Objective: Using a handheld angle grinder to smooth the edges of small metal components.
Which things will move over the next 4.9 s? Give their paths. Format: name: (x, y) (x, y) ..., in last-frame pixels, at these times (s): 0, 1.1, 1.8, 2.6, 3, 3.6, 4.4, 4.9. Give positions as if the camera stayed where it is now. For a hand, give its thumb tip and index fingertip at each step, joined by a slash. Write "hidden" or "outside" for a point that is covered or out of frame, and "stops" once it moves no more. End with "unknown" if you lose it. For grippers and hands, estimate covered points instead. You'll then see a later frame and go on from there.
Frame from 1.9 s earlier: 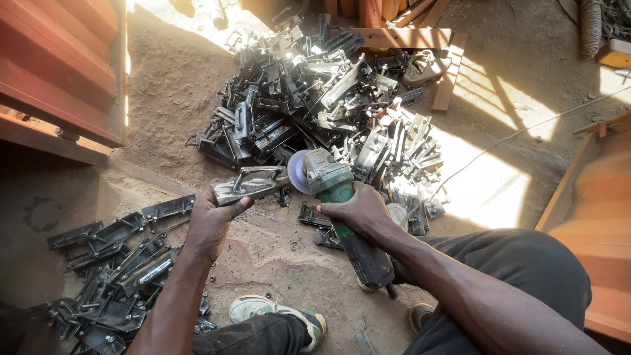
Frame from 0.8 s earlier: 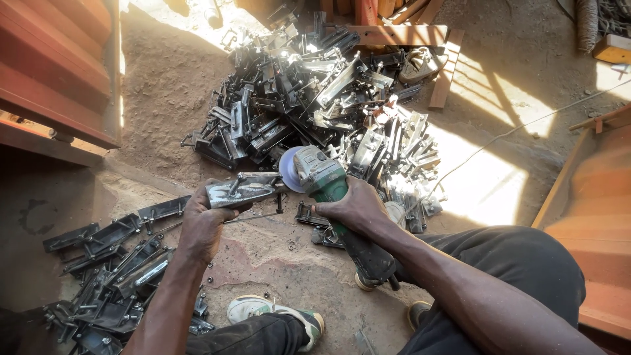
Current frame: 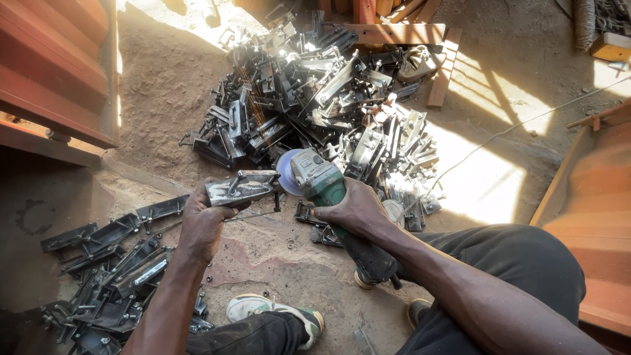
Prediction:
green angle grinder: (335, 210) (338, 210) (335, 214) (335, 216) (332, 219) (334, 217) (335, 219) (326, 228)
metal latch bracket with rod: (242, 188) (239, 185) (241, 187) (238, 189) (241, 193) (237, 205) (222, 197) (245, 202)
left hand: (232, 213)/(224, 189) (231, 212)/(222, 187) (235, 212)/(223, 188) (225, 198)/(218, 197) (219, 182)/(223, 192) (222, 192)/(212, 198) (212, 192)/(213, 186) (222, 199)/(227, 194)
right hand: (311, 212)/(330, 195) (311, 209)/(333, 196) (308, 211)/(331, 201) (309, 212)/(332, 205) (303, 218)/(326, 209) (305, 214)/(329, 207) (304, 213)/(326, 205) (297, 222)/(319, 214)

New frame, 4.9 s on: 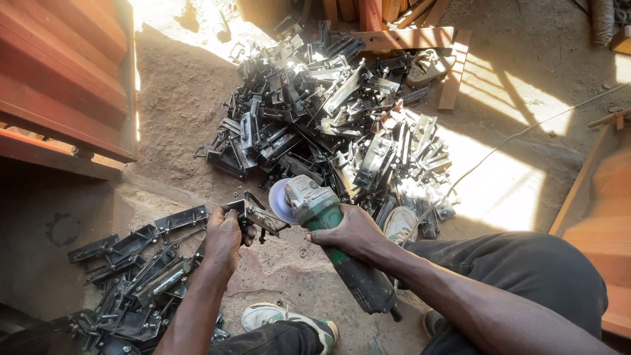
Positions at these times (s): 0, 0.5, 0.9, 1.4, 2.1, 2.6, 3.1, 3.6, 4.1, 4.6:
metal latch bracket with rod: (254, 215) (259, 221) (261, 223) (259, 225) (264, 222) (266, 224) stops
left hand: (232, 213)/(237, 207) (240, 215)/(246, 211) (245, 218)/(251, 213) (250, 222)/(252, 216) (252, 217)/(254, 214) (249, 209)/(254, 212) (243, 207)/(247, 214) stops
right hand: (305, 235)/(327, 225) (296, 243)/(319, 235) stops

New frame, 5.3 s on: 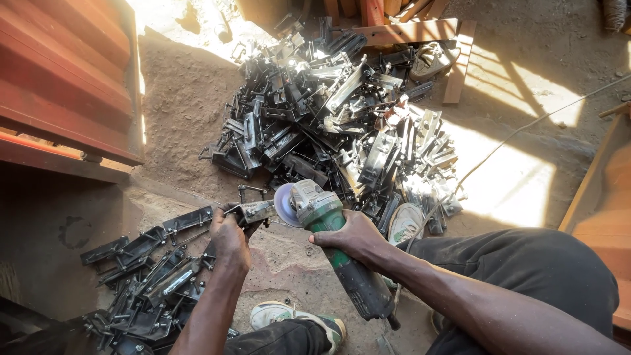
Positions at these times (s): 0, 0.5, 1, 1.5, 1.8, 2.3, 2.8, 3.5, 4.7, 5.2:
green angle grinder: (335, 246) (333, 246) (330, 249) (334, 247) (329, 249) (327, 248) (333, 246) (331, 243) (341, 236) (344, 234)
left hand: (235, 215)/(235, 207) (230, 216)/(231, 211) (238, 216)/(236, 213) (241, 218)/(239, 213) (240, 219)/(238, 214) (241, 218)/(239, 212) (238, 215)/(236, 211) (237, 217)/(234, 209) (225, 216)/(222, 206) (224, 215)/(223, 205)

